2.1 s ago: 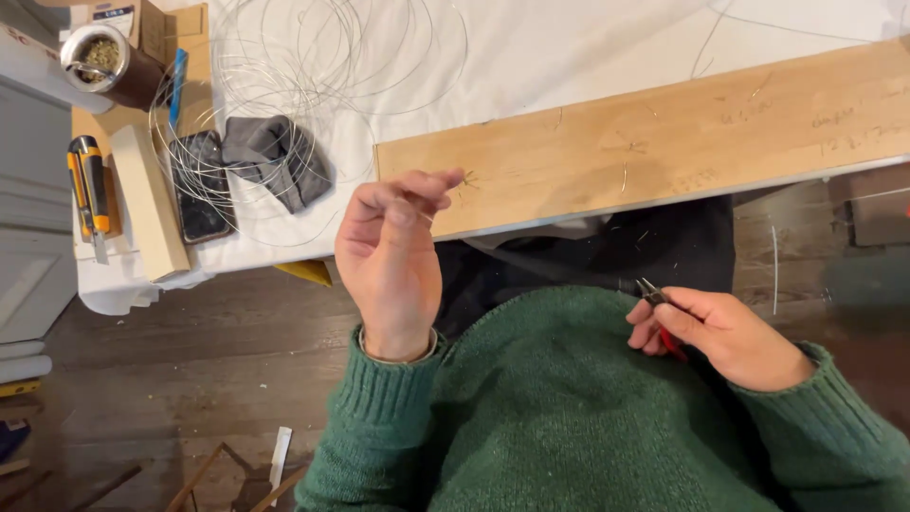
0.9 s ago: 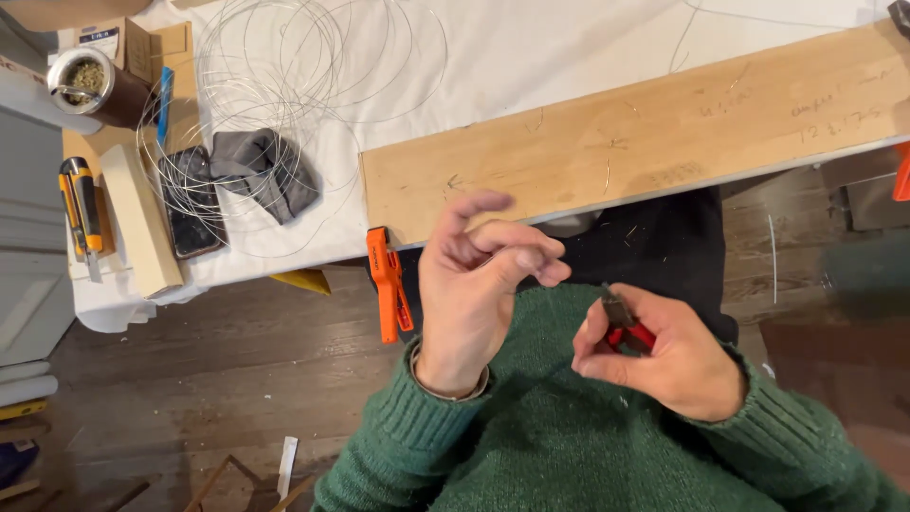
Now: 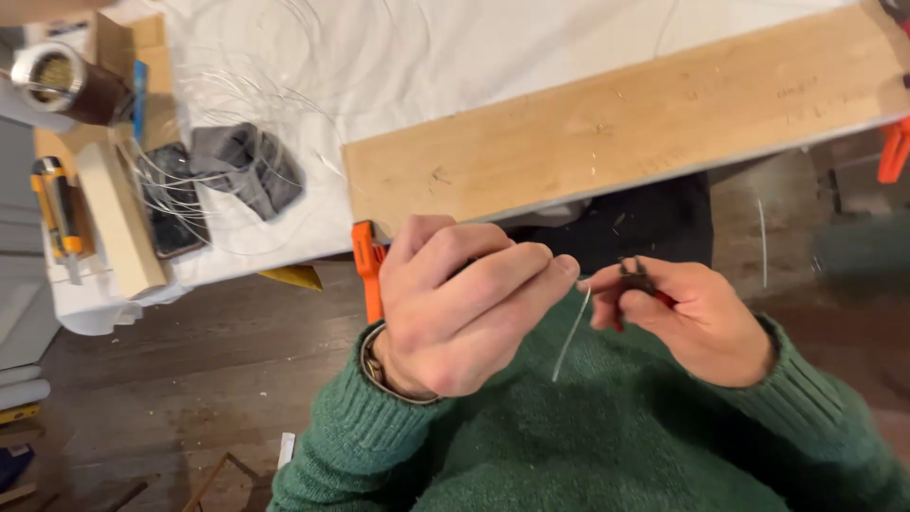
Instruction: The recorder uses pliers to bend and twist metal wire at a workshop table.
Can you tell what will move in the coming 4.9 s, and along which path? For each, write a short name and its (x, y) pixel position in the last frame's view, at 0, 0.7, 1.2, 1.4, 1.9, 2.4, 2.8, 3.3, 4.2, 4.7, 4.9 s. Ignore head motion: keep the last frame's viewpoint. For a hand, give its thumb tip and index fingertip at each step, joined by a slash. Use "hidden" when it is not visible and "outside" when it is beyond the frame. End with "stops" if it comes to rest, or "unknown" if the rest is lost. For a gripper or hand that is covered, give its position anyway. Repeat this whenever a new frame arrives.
small red-handled pliers: (640, 287) (647, 294) (633, 295) (627, 290) (620, 292) (618, 296) (614, 295) (609, 290) (650, 212) (633, 316) (635, 337)
short length of silver wire: (566, 282) (475, 256) (480, 287) (488, 281) (491, 280) (495, 287) (509, 281) (492, 273) (593, 246) (447, 299) (464, 320)
left hand: (538, 301)/(561, 257) (545, 264)/(555, 243) (551, 272)/(574, 258) (547, 270)/(570, 255) (549, 289)/(569, 260) (560, 286)/(572, 264) (558, 320)/(586, 268) (554, 294)/(546, 261) (572, 407)/(556, 397) (554, 362)/(568, 297) (553, 359)/(561, 336)
right hand: (628, 290)/(597, 281) (621, 306)/(593, 293) (595, 302)/(592, 298) (593, 300)/(598, 305) (591, 299)/(582, 282) (590, 294)/(589, 273) (597, 302)/(597, 284) (590, 297)/(588, 277) (632, 206)/(620, 226) (597, 321)/(594, 298) (600, 356)/(597, 323)

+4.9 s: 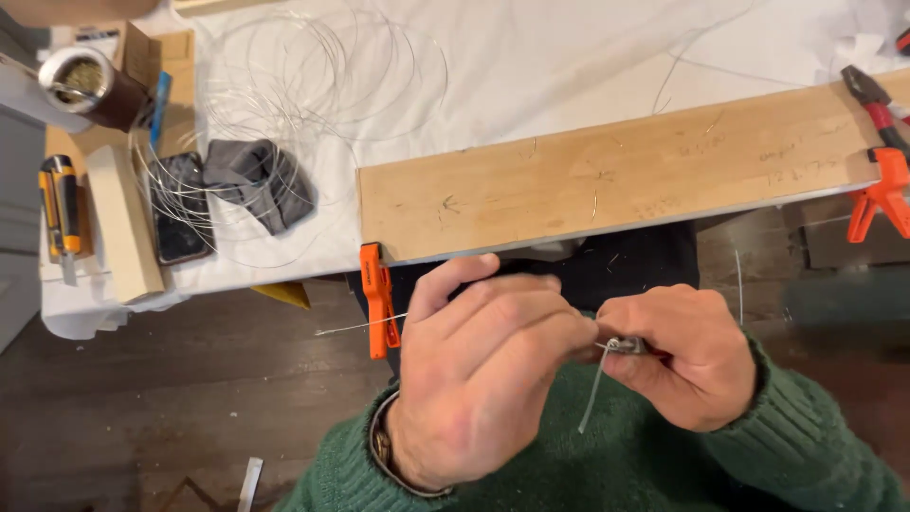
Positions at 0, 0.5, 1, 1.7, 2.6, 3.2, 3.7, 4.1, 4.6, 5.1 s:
small red-handled pliers: (636, 346) (603, 264) (614, 75) (592, 36) (565, 23) (571, 27) (570, 30) (566, 4) (567, 35) (561, 31)
short length of silver wire: (483, 319) (462, 246) (481, 72) (470, 37) (465, 0) outside outside outside (455, 27) (466, 26)
left hand: (571, 349)/(582, 323) (522, 239)/(531, 201) (426, 57)/(435, 37) (364, 33)/(370, 25) outside outside outside outside outside outside
right hand: (603, 361)/(600, 333) (578, 276)/(571, 280) (597, 78)/(585, 110) (584, 29)/(568, 64) (551, 24)/(534, 51) (548, 35)/(534, 42) (548, 29)/(540, 60) outside/(537, 49) (550, 23)/(568, 50) (544, 20)/(549, 58)

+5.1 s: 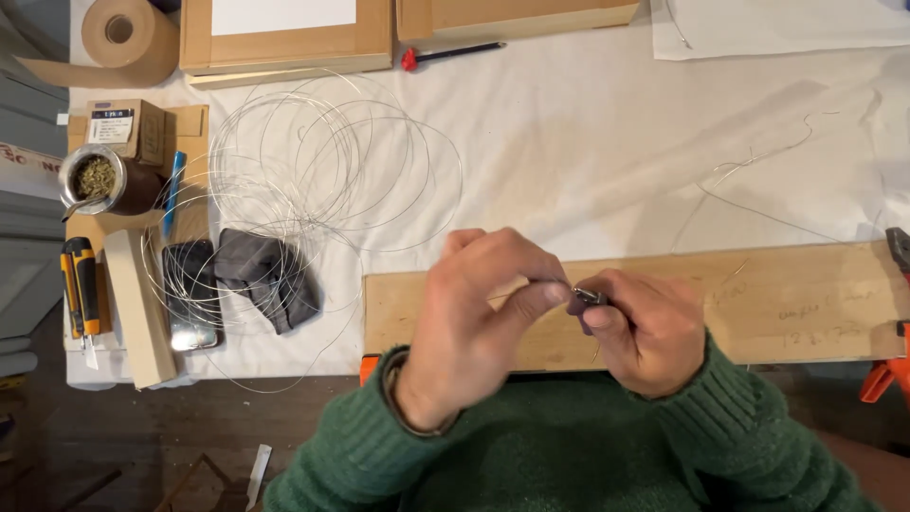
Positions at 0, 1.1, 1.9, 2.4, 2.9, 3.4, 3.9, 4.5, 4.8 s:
small red-handled pliers: (597, 300) (603, 293) (594, 290) (592, 302) (591, 303) (594, 312) (586, 309) (620, 308) (595, 317)
left hand: (561, 292)/(555, 285) (562, 290)/(572, 270) (561, 310)/(563, 271) (557, 282)/(539, 252) (550, 306)/(556, 302) (562, 298)/(555, 292) (576, 309)/(556, 266) (550, 293)/(552, 251) (557, 314)/(567, 274)
right hand: (579, 309)/(581, 303) (605, 297)/(586, 304) (592, 290)/(592, 306) (601, 294)/(574, 324) (582, 314)/(587, 315) (589, 312)/(586, 323) (608, 302)/(576, 341) (590, 314)/(578, 296) (571, 329)/(559, 317)

